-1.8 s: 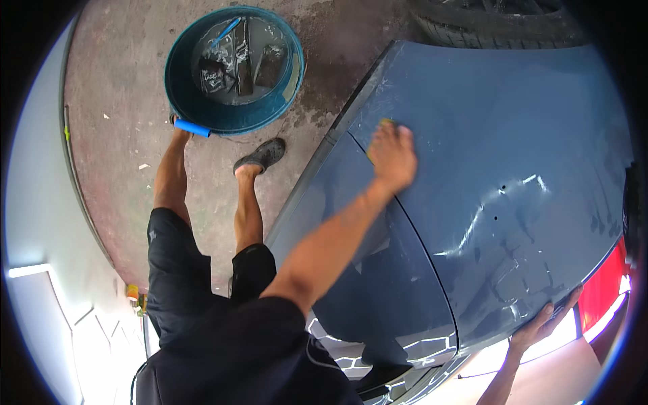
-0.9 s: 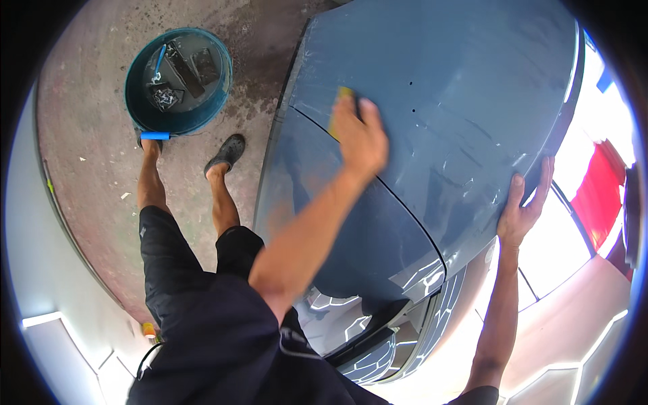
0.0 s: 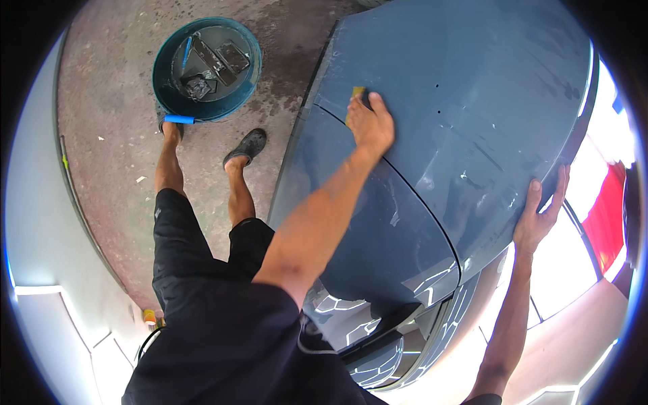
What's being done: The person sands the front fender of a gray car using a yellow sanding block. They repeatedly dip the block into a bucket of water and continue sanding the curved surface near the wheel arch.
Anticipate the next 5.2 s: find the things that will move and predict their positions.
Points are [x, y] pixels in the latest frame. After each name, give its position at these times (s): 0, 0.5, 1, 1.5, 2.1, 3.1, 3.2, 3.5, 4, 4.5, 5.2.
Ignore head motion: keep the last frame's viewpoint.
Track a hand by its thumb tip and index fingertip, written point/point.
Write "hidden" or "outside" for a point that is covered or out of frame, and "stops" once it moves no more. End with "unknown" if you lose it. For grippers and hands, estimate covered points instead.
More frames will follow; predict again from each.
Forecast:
yellow and black sanding pad: [357, 107] [353, 105] [353, 105] [340, 95] [408, 140] [368, 123] [357, 119] [367, 115] [320, 95] [345, 106] [386, 51]
left hand: [385, 92]/[364, 92] [372, 97]/[353, 96] [371, 98]/[353, 97] [359, 84]/[351, 87] [433, 147]/[401, 123] [441, 152]/[408, 126] [435, 142]/[402, 119] [385, 104]/[364, 101] [341, 80]/[327, 84] [356, 90]/[341, 93] [411, 82]/[395, 62]
right hand: [538, 180]/[563, 167] [546, 192]/[566, 176] [550, 209]/[570, 191] [542, 182]/[566, 167] unknown

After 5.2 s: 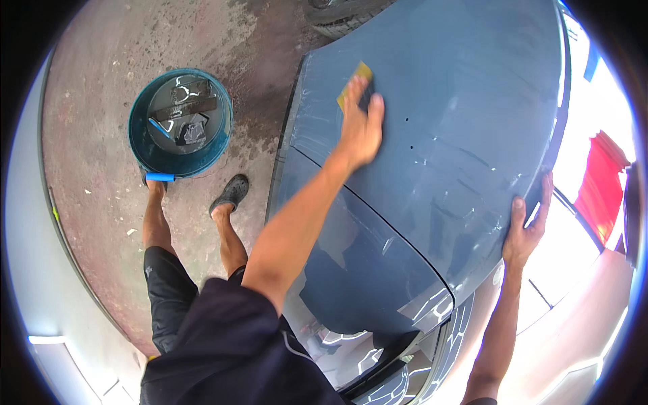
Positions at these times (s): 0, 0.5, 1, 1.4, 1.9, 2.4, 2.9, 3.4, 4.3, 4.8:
yellow and black sanding pad: [355, 88] [412, 138] [405, 178] [404, 187] [418, 149] [411, 36] [140, 143] hidden hidden outside
left hand: [383, 118]/[365, 97] [426, 164]/[424, 122] [419, 211]/[422, 167] [418, 215]/[424, 172] [434, 167]/[430, 125] [440, 77]/[418, 47] [126, 125]/[146, 121] unknown
right hand: [517, 196]/[546, 177] [514, 196]/[542, 180] [514, 198]/[543, 183] [511, 198]/[539, 183] [512, 199]/[540, 182] [504, 197]/[536, 178] [499, 182]/[533, 167] unknown

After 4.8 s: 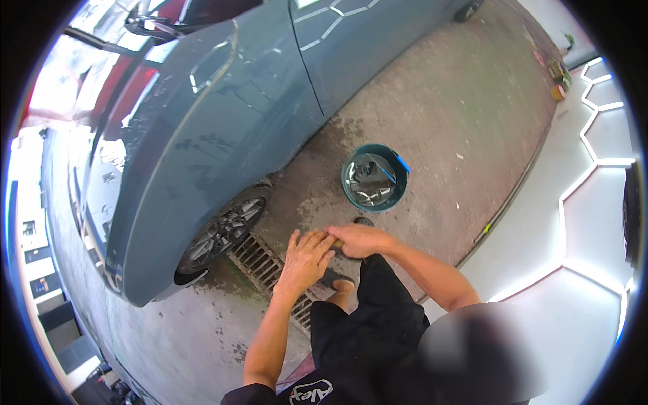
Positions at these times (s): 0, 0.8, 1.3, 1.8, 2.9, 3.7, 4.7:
yellow and black sanding pad: [335, 244] [365, 174] [350, 161] [279, 192] [253, 147] [261, 135] [253, 166]
left hand: [330, 253]/[332, 235] [284, 218]/[285, 211] [297, 199]/[295, 184] [268, 193]/[279, 185] [257, 161]/[260, 142] [268, 150]/[269, 131] [264, 165]/[264, 146]
right hand: [343, 248]/[331, 239] [363, 180]/[363, 176] [353, 163]/[352, 163] [285, 186]/[281, 183] [317, 165]/[314, 163] [336, 153]/[345, 147] [336, 150]/[356, 145]

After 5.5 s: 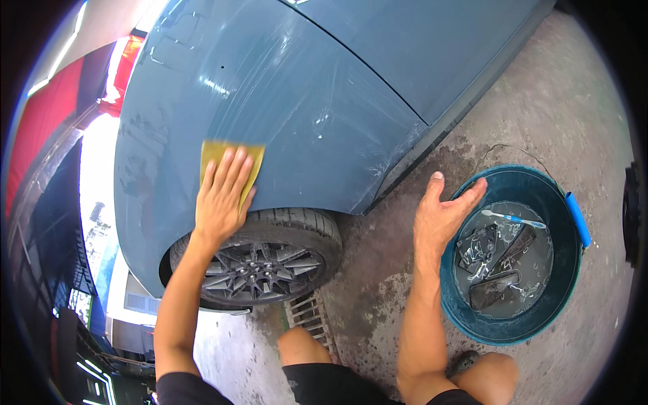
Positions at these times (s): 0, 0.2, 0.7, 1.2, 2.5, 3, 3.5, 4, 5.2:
yellow and black sanding pad: [232, 170] [276, 76] [277, 65] [251, 93] [241, 32] [237, 91] [235, 174] [256, 185] [278, 170]
left hand: [262, 172]/[260, 138] [295, 115]/[296, 75] [296, 109]/[294, 69] [271, 131]/[264, 90] [267, 66]/[262, 24] [256, 128]/[251, 88] [260, 185]/[257, 150] [280, 192]/[278, 159] [307, 174]/[307, 142]
right hand: [437, 175]/[483, 183] [436, 173]/[480, 182] [440, 173]/[482, 184] [451, 173]/[489, 185] unknown

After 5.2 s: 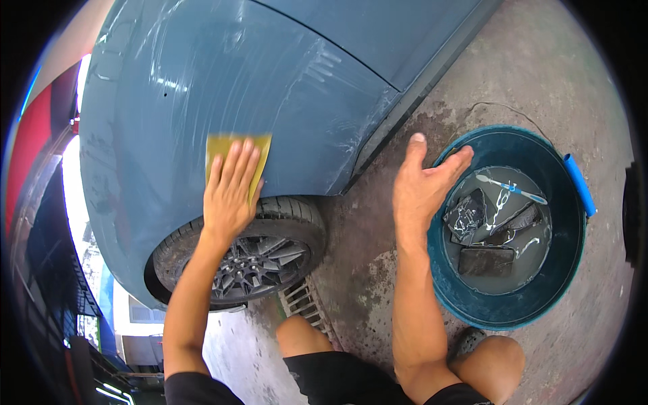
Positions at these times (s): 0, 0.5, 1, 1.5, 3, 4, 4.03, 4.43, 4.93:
yellow and black sanding pad: [237, 164] [242, 155] [257, 97] [264, 68] [229, 188] [255, 84] [260, 68] [243, 88] [240, 55]
left hand: [268, 163]/[263, 130] [266, 160]/[263, 126] [281, 119]/[279, 82] [287, 107]/[284, 70] [258, 186]/[252, 154] [277, 121]/[273, 84] [289, 92]/[285, 54] [271, 109]/[268, 70] [269, 77]/[265, 39]
right hand: [417, 137]/[469, 152] [413, 134]/[465, 149] [405, 138]/[461, 152] [406, 137]/[462, 152] [403, 134]/[463, 147] [403, 135]/[461, 151] [400, 138]/[458, 154] [408, 131]/[463, 150] [408, 136]/[461, 154]

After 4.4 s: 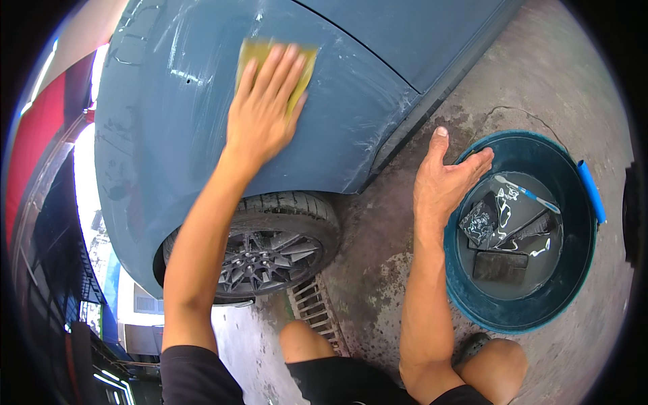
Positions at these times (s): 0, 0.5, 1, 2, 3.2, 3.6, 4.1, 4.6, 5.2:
yellow and black sanding pad: [275, 74] [274, 41] [259, 44] [202, 127] [259, 19] [202, 123] [199, 132] [250, 137] [219, 177]
left hand: [302, 97]/[301, 58] [302, 64]/[301, 27] [285, 72]/[282, 37] [226, 146]/[219, 109] [298, 25]/outside [222, 150]/[220, 112] [218, 160]/[219, 121] [259, 173]/[263, 135] [236, 194]/[244, 162]
right hand: [438, 129]/[489, 152] [437, 133]/[486, 156] [439, 137]/[486, 161] [445, 133]/[491, 156] [430, 135]/[484, 152] [445, 126]/[496, 148] [449, 128]/[493, 153] [471, 128]/[497, 156] [459, 128]/[494, 155]

